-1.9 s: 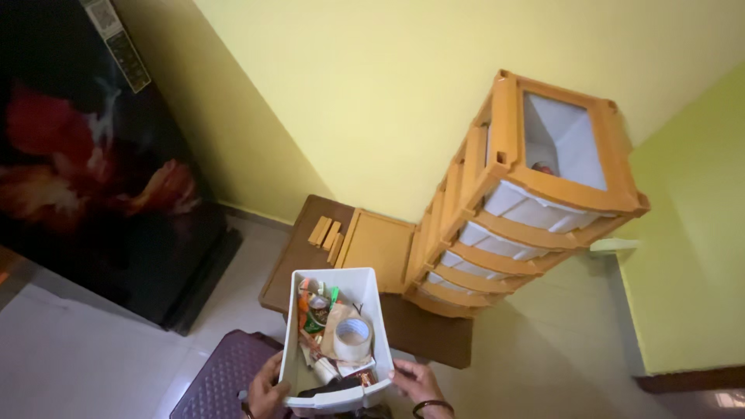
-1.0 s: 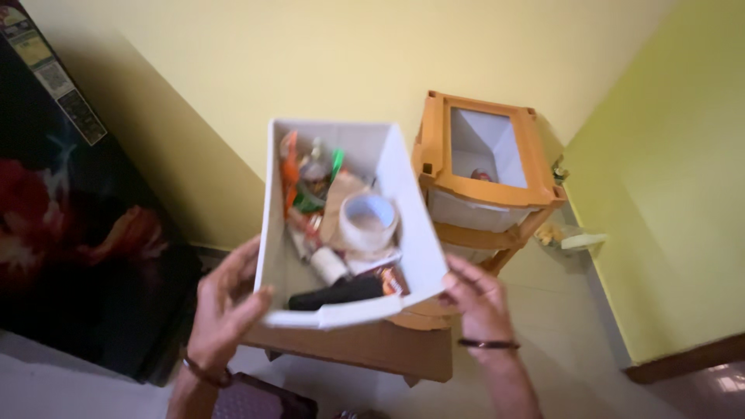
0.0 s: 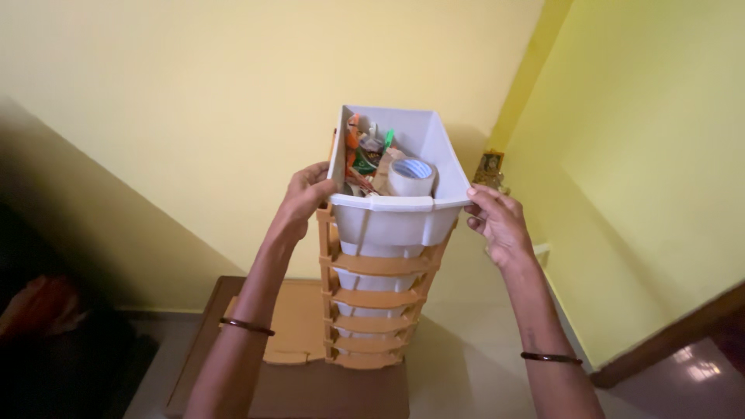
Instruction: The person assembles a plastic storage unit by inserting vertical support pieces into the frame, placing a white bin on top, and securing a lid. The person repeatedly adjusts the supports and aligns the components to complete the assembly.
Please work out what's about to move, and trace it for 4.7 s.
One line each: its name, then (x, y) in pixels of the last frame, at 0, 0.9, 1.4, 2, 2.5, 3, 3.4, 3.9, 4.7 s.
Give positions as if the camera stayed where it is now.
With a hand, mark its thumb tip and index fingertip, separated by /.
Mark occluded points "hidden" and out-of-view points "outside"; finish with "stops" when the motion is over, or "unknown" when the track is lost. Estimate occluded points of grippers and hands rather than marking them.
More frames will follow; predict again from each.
white plastic bin with tape and odds and ends: (393, 172) (396, 165) (395, 166) (396, 163) (400, 163) stops
left hand: (335, 186)/(338, 167) (339, 168)/(344, 154) (336, 164)/(334, 147) (359, 213)/(347, 196) (366, 224)/(348, 201) (365, 226)/(348, 200) (353, 224)/(345, 206) (348, 229)/(345, 211) (246, 323)/(233, 305)
right hand: (473, 193)/(471, 189) (471, 186)/(467, 182) (469, 183)/(469, 176) (456, 210)/(455, 200) (448, 220)/(450, 209) (450, 220)/(452, 205) (457, 220)/(454, 203) (460, 223)/(454, 210) (311, 316)/(305, 307)

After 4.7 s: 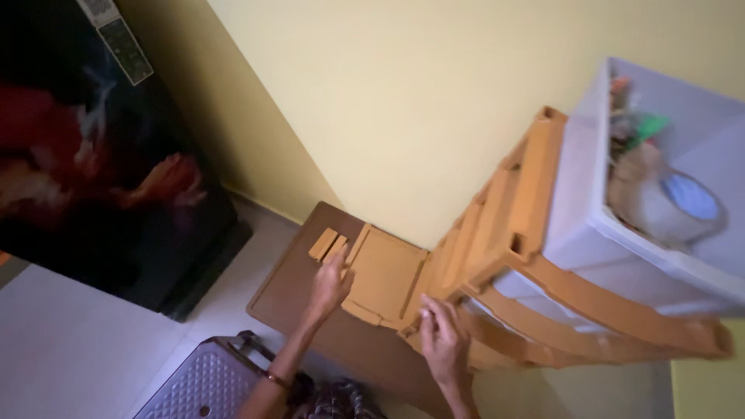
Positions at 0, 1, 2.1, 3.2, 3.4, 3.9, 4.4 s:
orange plastic support post: (344, 264) (344, 264) (350, 280) (429, 315) (461, 304) (495, 228) (530, 136)
left hand: (352, 270)/(345, 245) (335, 283)/(340, 282) (347, 289)/(350, 288) (423, 325)/(416, 293) (446, 318)/(445, 283) (471, 259)/(485, 221) (513, 161)/(522, 141)
right hand: (428, 311)/(425, 298) (364, 279)/(365, 270) (364, 277)/(363, 261) (442, 330)/(454, 324) (474, 317)/(488, 307) (518, 219)/(529, 207) (588, 157)/(610, 126)

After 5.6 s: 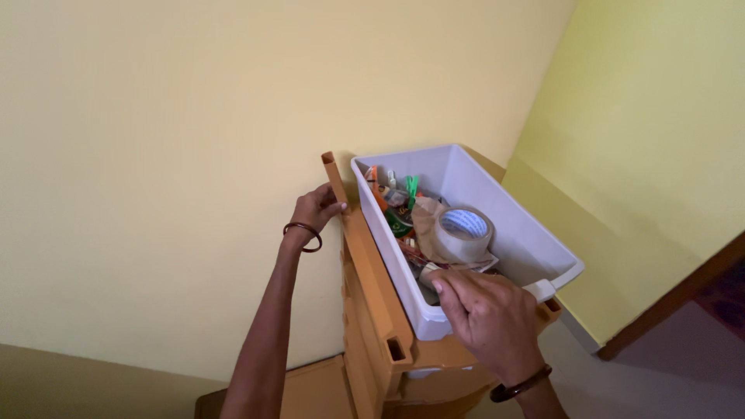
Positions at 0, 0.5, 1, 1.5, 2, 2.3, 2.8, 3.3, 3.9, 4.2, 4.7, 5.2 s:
white plastic bin with tape and odds and ends: (454, 239) (452, 240) (449, 239) (450, 238) (452, 244) (456, 244) (453, 243) (436, 250) stops
orange plastic support post: (336, 182) (342, 183) (341, 183) (346, 179) (343, 181) (345, 183) (333, 201) stops
left hand: (343, 205)/(339, 185) (345, 207)/(338, 192) (325, 190)/(327, 157) (335, 185)/(343, 159) (332, 183)/(338, 162) (329, 184)/(340, 160) (281, 301)/(285, 270) outside outside outside outside outside
right hand: (439, 280)/(435, 276) (433, 279)/(432, 275) (434, 277)/(431, 273) (440, 277)/(439, 276) (445, 292)/(443, 288) (445, 291)/(442, 287) (449, 303)/(446, 292) (401, 400)/(404, 387) outside outside outside outside

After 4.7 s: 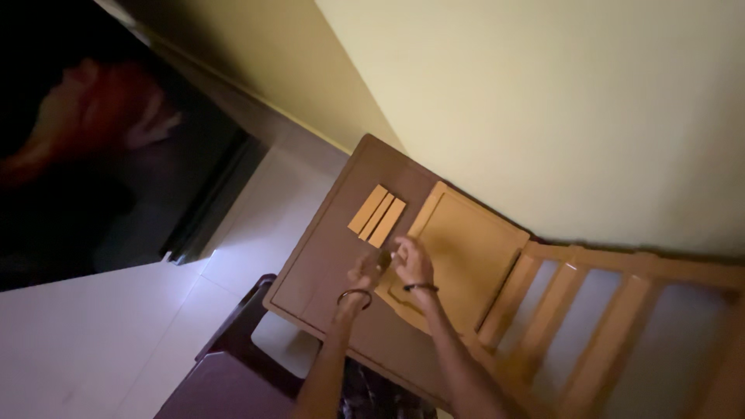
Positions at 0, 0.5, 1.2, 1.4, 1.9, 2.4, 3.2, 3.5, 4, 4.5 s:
orange plastic support post: (388, 222) (385, 224) (416, 298) (432, 335) outside outside outside outside outside outside
left hand: (377, 268)/(370, 253) (377, 257)/(362, 244) (389, 300)/(382, 286) (393, 326)/(389, 307) (458, 406)/(456, 373) outside outside outside outside unknown
right hand: (396, 254)/(400, 240) (383, 231)/(400, 197) (442, 300)/(449, 281) (461, 339)/(472, 320) outside outside outside outside outside outside

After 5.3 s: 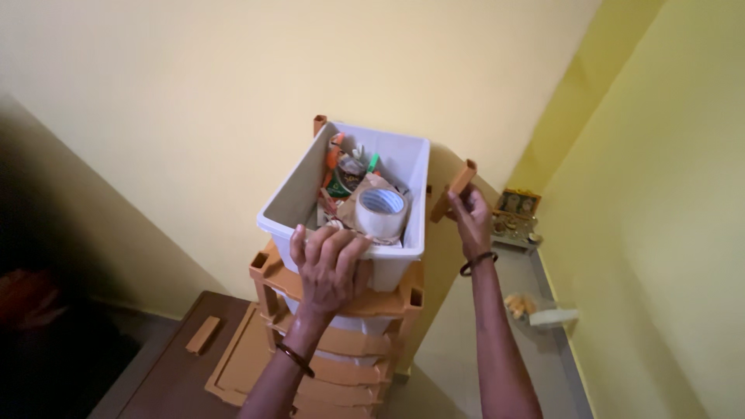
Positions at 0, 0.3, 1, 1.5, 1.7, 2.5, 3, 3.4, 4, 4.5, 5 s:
orange plastic support post: (454, 191) (448, 163) (444, 155) (452, 163) (450, 162) (449, 152) (441, 157) (437, 165) (432, 159) stops
right hand: (451, 193)/(454, 183) (443, 165)/(451, 156) (436, 161)/(444, 148) (436, 160)/(451, 150) (438, 157)/(452, 158) (436, 158)/(452, 139) (427, 165)/(442, 147) (443, 137)/(439, 134) (438, 138)/(431, 135) (435, 139)/(430, 136) (464, 212)/(468, 195)

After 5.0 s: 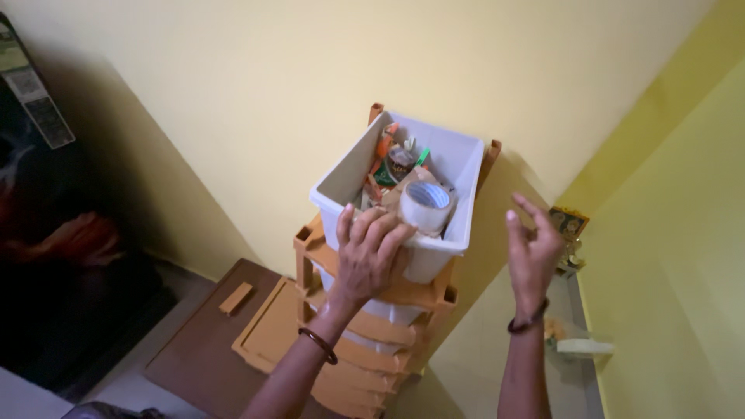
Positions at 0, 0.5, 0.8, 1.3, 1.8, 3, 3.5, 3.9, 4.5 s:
orange plastic support post: (240, 299) (240, 299) (240, 299) (240, 299) (240, 299) (240, 299) (242, 314) (232, 335) (222, 346)
left hand: (407, 242)/(409, 225) (371, 272)/(386, 249) (336, 294)/(347, 271) (248, 288)/(250, 266) (183, 316)/(187, 300) (230, 334)/(224, 331) (238, 331)/(234, 333) (223, 350)/(219, 347) (207, 354)/(211, 345)
right hand: (512, 217)/(519, 201) (439, 292)/(434, 279) (386, 302)/(380, 292) (276, 303)/(271, 294) (222, 324)/(220, 319) (249, 313)/(257, 302) (247, 319)/(254, 303) (247, 339)/(251, 328) (247, 362)/(247, 350)

